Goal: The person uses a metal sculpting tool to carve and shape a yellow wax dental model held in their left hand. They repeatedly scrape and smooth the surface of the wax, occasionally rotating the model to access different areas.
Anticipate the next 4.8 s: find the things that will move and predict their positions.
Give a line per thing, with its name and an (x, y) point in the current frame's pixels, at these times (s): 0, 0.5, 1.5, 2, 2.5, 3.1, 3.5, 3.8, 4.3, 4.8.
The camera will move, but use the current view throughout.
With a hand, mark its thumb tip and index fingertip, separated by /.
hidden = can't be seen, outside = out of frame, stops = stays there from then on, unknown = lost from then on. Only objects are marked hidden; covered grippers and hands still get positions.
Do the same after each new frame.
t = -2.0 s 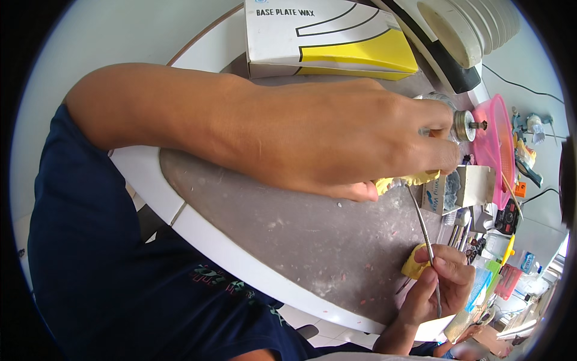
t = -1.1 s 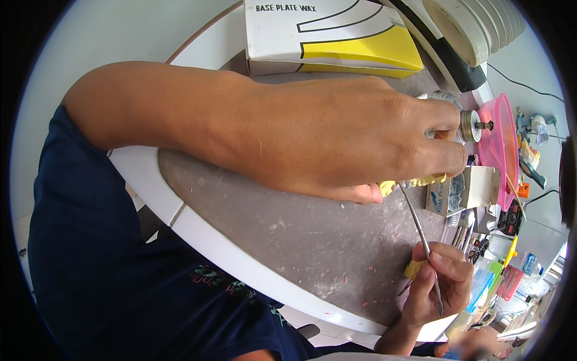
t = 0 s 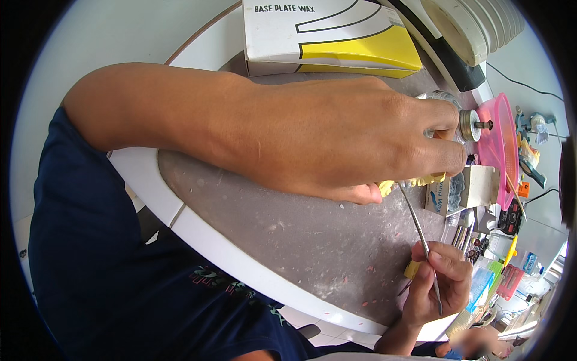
metal sculpting tool: (426, 249) (425, 250) (469, 258) (509, 206) (509, 206) (502, 234) (473, 236) (466, 228) (465, 225) (492, 227)
yellow dental model with wax teeth: (408, 183) (407, 183) (409, 184) (412, 175) (412, 175) (412, 172) (413, 172) (411, 169) stops
left hand: (384, 183)/(434, 163) (384, 182)/(432, 162) (386, 185)/(445, 161) (376, 188)/(443, 159) (387, 186)/(452, 150) (381, 179)/(443, 149) (366, 180)/(443, 162) unknown
right hand: (420, 260)/(432, 258) (419, 263)/(431, 259) (466, 287)/(478, 266) (515, 220)/(514, 208) (514, 226)/(513, 211) (503, 243)/(505, 240) (478, 236)/(479, 245) (471, 225)/(470, 233) (470, 222)/(469, 229) (501, 237)/(494, 238)

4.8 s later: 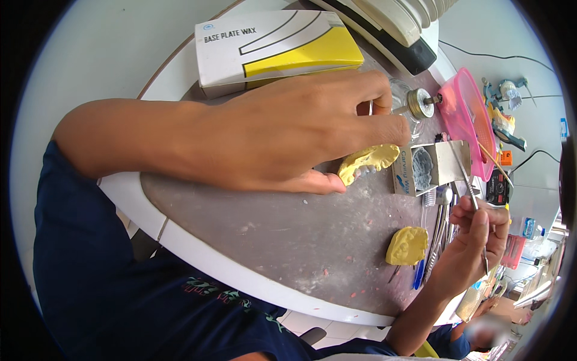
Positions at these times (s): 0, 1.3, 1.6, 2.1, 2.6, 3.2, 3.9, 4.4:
metal sculpting tool: (474, 201) (402, 235) (400, 236) (403, 234) (403, 233) (401, 235) (405, 231) (451, 239)
yellow dental model with wax teeth: (369, 159) (371, 171) (374, 171) (382, 174) (383, 176) (383, 175) (384, 174) (380, 170)
left hand: (330, 176)/(390, 141) (346, 171)/(381, 152) (348, 172)/(384, 152) (346, 170)/(399, 158) (349, 169)/(399, 160) (348, 168)/(398, 160) (346, 170)/(400, 157) (345, 173)/(407, 144)
right hand: (486, 209)/(479, 212) (396, 247)/(410, 244) (394, 248)/(408, 244) (397, 249)/(411, 244) (395, 247)/(410, 243) (394, 250)/(409, 244) (397, 244)/(412, 240) (454, 269)/(457, 251)

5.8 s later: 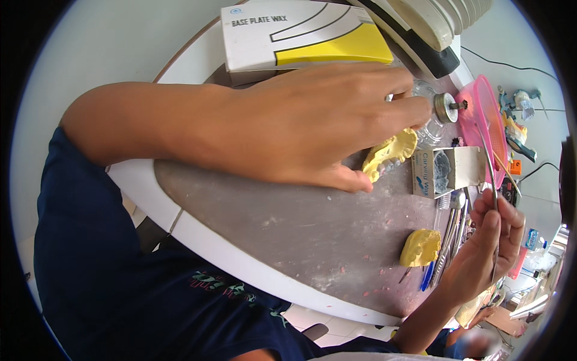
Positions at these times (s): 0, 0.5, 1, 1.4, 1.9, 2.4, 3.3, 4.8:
metal sculpting tool: (495, 198) (459, 206) (452, 202) (453, 202) (501, 179) (419, 231) (413, 230) (494, 189)
left hand: (356, 167)/(407, 124) (353, 181)/(403, 131) (355, 181)/(407, 131) (353, 180)/(403, 136) (357, 179)/(411, 137) (365, 175)/(420, 128) (368, 173)/(424, 134) (360, 174)/(417, 140)
right hand: (496, 216)/(500, 199) (463, 208)/(464, 209) (454, 204)/(457, 205) (457, 205)/(457, 204) (506, 192)/(501, 181) (412, 253)/(431, 248) (407, 244)/(421, 242) (496, 211)/(498, 195)

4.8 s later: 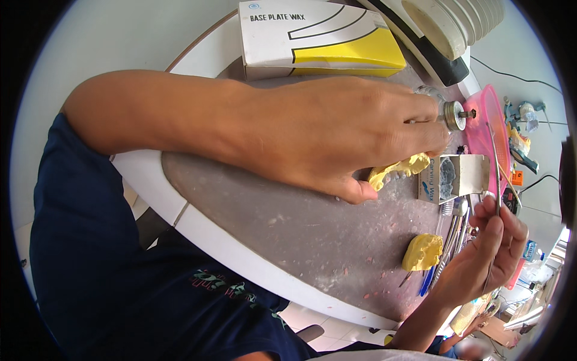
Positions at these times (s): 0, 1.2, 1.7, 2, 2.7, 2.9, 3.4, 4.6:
metal sculpting tool: (499, 200) (468, 219) (461, 211) (461, 210) (507, 187) (509, 203) (427, 244) (428, 242)
left hand: (370, 180)/(428, 149) (362, 185)/(419, 149) (359, 183)/(412, 148) (360, 184)/(413, 147) (369, 181)/(423, 144) (381, 182)/(425, 141) stops
right hand: (500, 222)/(503, 207) (471, 222)/(473, 225) (464, 213)/(466, 217) (464, 213)/(466, 216) (512, 199)/(510, 191) (512, 222)/(513, 213) (421, 267)/(435, 258) (422, 266)/(436, 257)

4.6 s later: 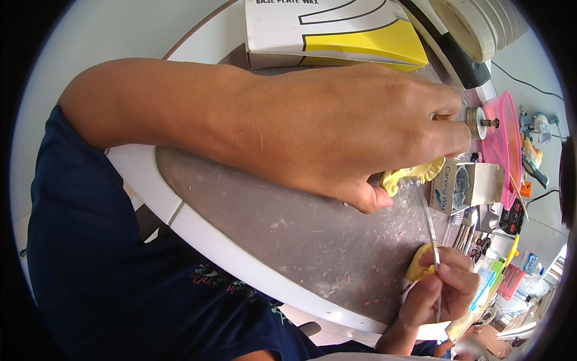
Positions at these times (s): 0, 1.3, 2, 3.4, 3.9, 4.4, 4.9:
metal sculpting tool: (435, 252) (501, 231) (468, 223) (511, 219) (464, 263) (428, 264) (426, 263)
yellow dental model with wax teeth: (412, 174) (412, 185) (405, 200) (406, 193) (414, 207) (417, 221) (420, 223)
left hand: (390, 187)/(447, 148) (368, 164)/(420, 148) (380, 187)/(421, 166) (384, 172)/(429, 159) (385, 169)/(422, 160) (391, 170)/(405, 163) (392, 170)/(404, 164)
right hand: (427, 277)/(442, 268) (504, 250)/(505, 238) (471, 225)/(473, 225) (513, 237)/(517, 224) (451, 284)/(467, 271) (418, 273)/(432, 268) (417, 269)/(430, 267)

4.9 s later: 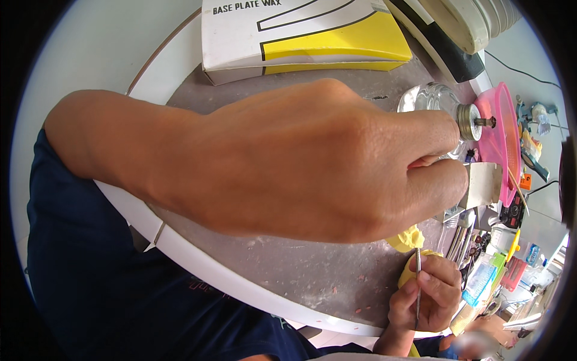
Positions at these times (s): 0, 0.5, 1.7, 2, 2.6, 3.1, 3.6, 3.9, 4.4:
left hand: (375, 179)/(387, 173) (381, 177)/(389, 171) (382, 178)/(376, 174) (379, 179)/(372, 172) (375, 184)/(373, 175) (390, 191)/(388, 179) (386, 185)/(384, 176) (377, 185)/(374, 176) (378, 182)/(374, 175)

